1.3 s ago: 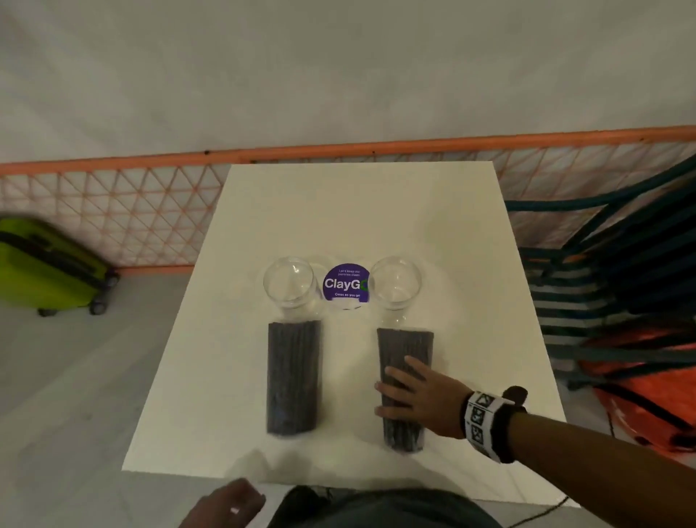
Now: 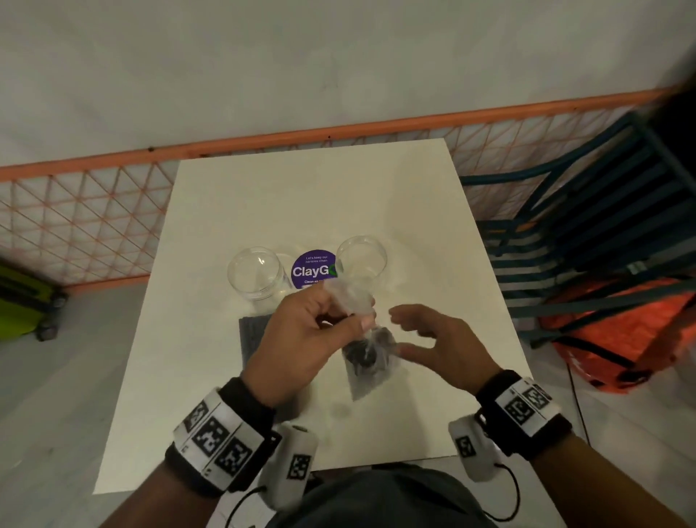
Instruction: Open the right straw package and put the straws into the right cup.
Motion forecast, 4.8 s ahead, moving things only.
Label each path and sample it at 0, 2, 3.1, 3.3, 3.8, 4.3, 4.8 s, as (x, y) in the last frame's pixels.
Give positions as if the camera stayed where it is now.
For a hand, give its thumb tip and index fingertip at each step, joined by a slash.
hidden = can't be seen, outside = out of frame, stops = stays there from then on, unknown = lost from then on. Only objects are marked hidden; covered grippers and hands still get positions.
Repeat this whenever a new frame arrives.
clear plastic straw bag: (364, 343) (394, 354) (372, 343) (380, 351) (381, 343) (376, 339) (373, 342)
left hand: (371, 319)/(373, 299) (380, 362)/(368, 325) (388, 368)/(378, 337) (394, 370)/(376, 322) (387, 367)/(370, 321) (364, 345)/(363, 310) (391, 359)/(372, 325)
right hand: (393, 351)/(391, 316) (365, 363)/(374, 346) (369, 374)/(369, 337) (373, 375)/(376, 352) (370, 370)/(374, 351) (363, 355)/(381, 327) (363, 363)/(376, 325)

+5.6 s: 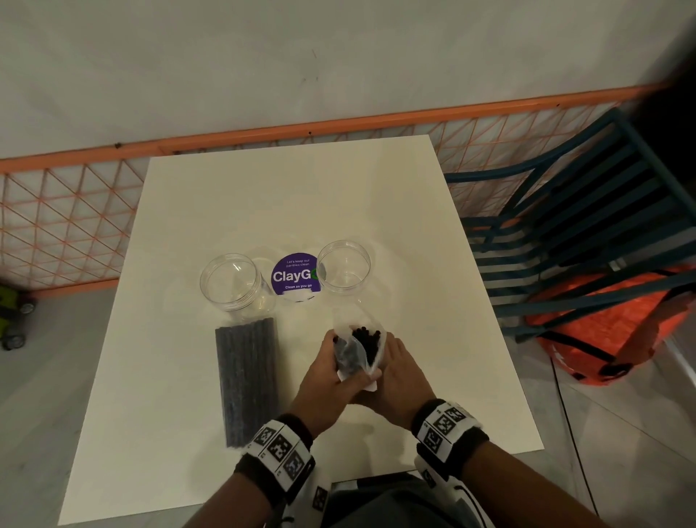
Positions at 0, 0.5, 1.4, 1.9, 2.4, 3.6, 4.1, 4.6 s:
bundle of thin black straws: (358, 351) (357, 342) (357, 340) (354, 345) (363, 346) (334, 349) (313, 331) (371, 211)
clear plastic straw bag: (356, 355) (353, 345) (354, 357) (355, 362) (359, 364) (334, 371) (298, 358) (387, 184)
left hand: (377, 370)/(360, 333) (359, 370)/(333, 313) (372, 362)/(369, 328) (329, 338)/(347, 322) (356, 334)/(355, 319) (337, 339)/(344, 330) (284, 261)/(306, 277) (291, 360)/(288, 350)
right hand: (340, 393)/(352, 338) (348, 368)/(357, 334) (348, 371)/(349, 357) (333, 373)/(343, 340) (331, 372)/(347, 338) (337, 329)/(293, 317) (308, 309)/(291, 289) (334, 220)/(349, 212)

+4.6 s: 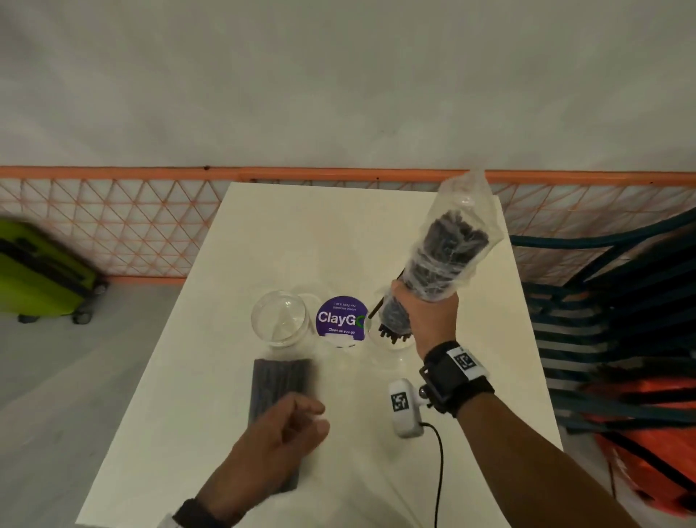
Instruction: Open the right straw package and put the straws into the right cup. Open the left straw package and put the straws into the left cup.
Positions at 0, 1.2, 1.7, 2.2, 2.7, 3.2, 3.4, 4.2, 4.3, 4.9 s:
bundle of thin black straws: (431, 274) (405, 314) stops
clear plastic straw bag: (448, 242) (385, 266) (494, 269) (647, 273) (460, 399) stops
bundle of thick black straws: (277, 397) (277, 397) (277, 397) (277, 397) (277, 397) (277, 397) (277, 397) (141, 486) (136, 484) outside
clear plastic straw bag: (277, 397) (277, 397) (277, 397) (277, 397) (277, 397) (277, 397) (277, 397) (141, 486) (136, 484) outside
left hand: (328, 430)/(325, 414) (327, 452)/(323, 433) (329, 456)/(328, 438) (305, 468)/(305, 456) (274, 477)/(275, 454) (237, 470)/(233, 456) (244, 457)/(234, 434) (232, 414)/(250, 404) (229, 408)/(244, 404) (191, 423)/(195, 392)

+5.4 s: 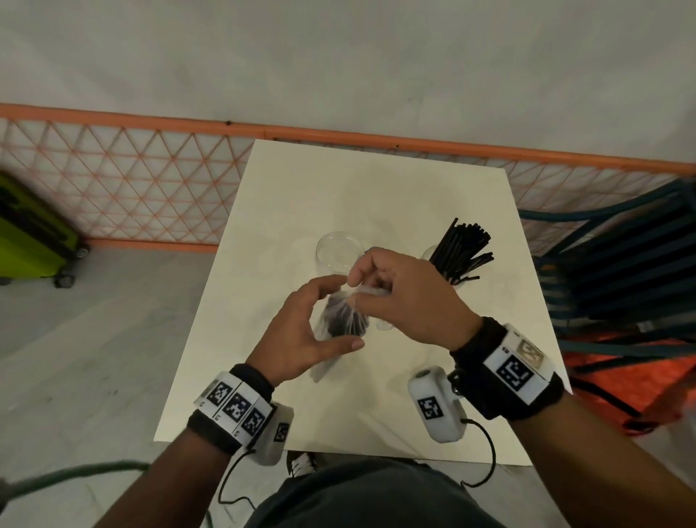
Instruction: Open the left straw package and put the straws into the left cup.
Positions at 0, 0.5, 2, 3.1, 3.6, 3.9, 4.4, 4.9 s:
bundle of thick black straws: (343, 321) (346, 320) (345, 331) (354, 316) (332, 318) (326, 320) (316, 292) (376, 191)
clear plastic straw bag: (343, 319) (343, 317) (338, 332) (339, 326) (321, 311) (311, 319) (281, 296) (385, 138)
left hand: (360, 342)/(344, 281) (366, 345)/(345, 297) (348, 358)/(335, 321) (353, 352)/(345, 331) (338, 340)/(334, 313) (334, 336)/(340, 306) (265, 237)/(313, 272) (314, 150)/(342, 162)
right hand: (353, 297)/(353, 284) (347, 297)/(345, 279) (321, 353)/(334, 332) (325, 334)/(346, 310) (347, 312)/(335, 284) (341, 307)/(303, 288) (308, 288)/(295, 265) (342, 192)/(367, 172)

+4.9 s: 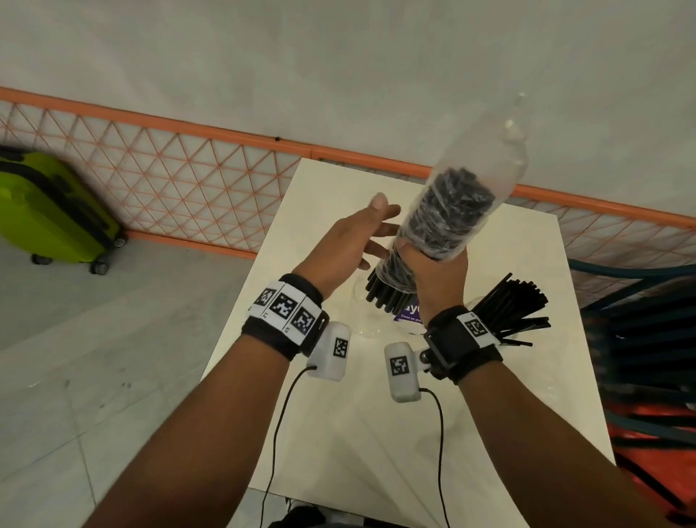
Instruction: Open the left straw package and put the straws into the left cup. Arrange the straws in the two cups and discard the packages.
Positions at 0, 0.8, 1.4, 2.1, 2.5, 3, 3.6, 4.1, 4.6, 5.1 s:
bundle of thick black straws: (430, 237) (404, 261) (385, 285) (385, 285) (385, 285) (385, 285) (391, 281) stops
clear plastic straw bag: (459, 196) (429, 216) (503, 212) (417, 370) (469, 425) stops
left hand: (379, 198)/(402, 208) (324, 391)/(319, 388) (334, 385)/(330, 382) (404, 390)/(397, 360) (435, 413)/(428, 389) (412, 312)/(363, 277) (414, 298)/(398, 257) (409, 300)/(400, 264) (408, 303)/(394, 261) (409, 301)/(392, 265)
right hand: (398, 240)/(427, 221) (376, 258)/(408, 245) (459, 226)/(469, 212) (385, 398)/(390, 394) (457, 406)/(465, 389) (422, 287)/(428, 251) (380, 283)/(403, 240) (384, 283)/(406, 254) (381, 285)/(402, 250) (383, 284)/(400, 254)

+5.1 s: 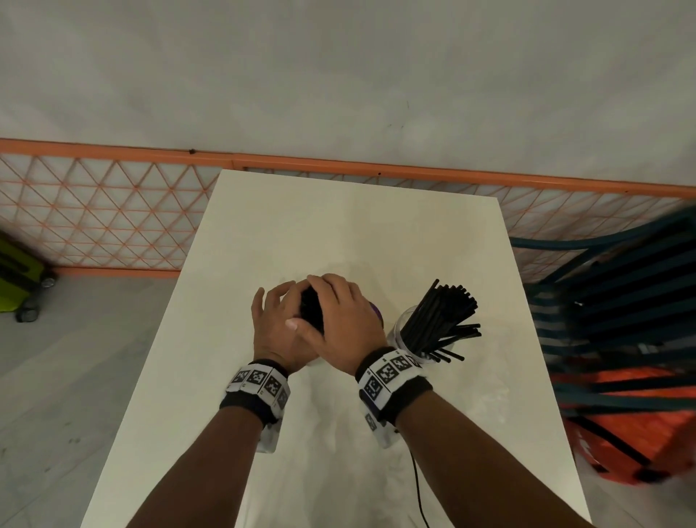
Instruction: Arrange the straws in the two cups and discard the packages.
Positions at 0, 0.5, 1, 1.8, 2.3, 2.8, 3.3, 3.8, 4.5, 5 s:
bundle of thin black straws: (437, 320) (437, 320) (450, 318) (453, 313) (456, 319) (451, 318) (455, 322) (452, 319) (437, 326) (437, 326)
clear plastic straw bag: (332, 446) (332, 446) (332, 446) (332, 446) (332, 446) (332, 446) (332, 446) (332, 446) (332, 446) (440, 482)
left hand: (331, 328)/(312, 287) (393, 404)/(347, 332) (461, 342)/(430, 280) (450, 332)/(444, 300) (458, 336)/(447, 303) (460, 346)/(443, 283) (474, 354)/(443, 300) (484, 361)/(441, 287) (415, 392)/(377, 373) (438, 452)/(427, 437)
right hand: (289, 319)/(312, 277) (449, 320)/(461, 290) (443, 358)/(485, 284) (435, 322)/(458, 289) (437, 317)/(467, 283) (434, 323)/(463, 285) (461, 315)/(485, 281) (537, 381)/(543, 373) (469, 407)/(511, 411) (448, 502)/(473, 428)

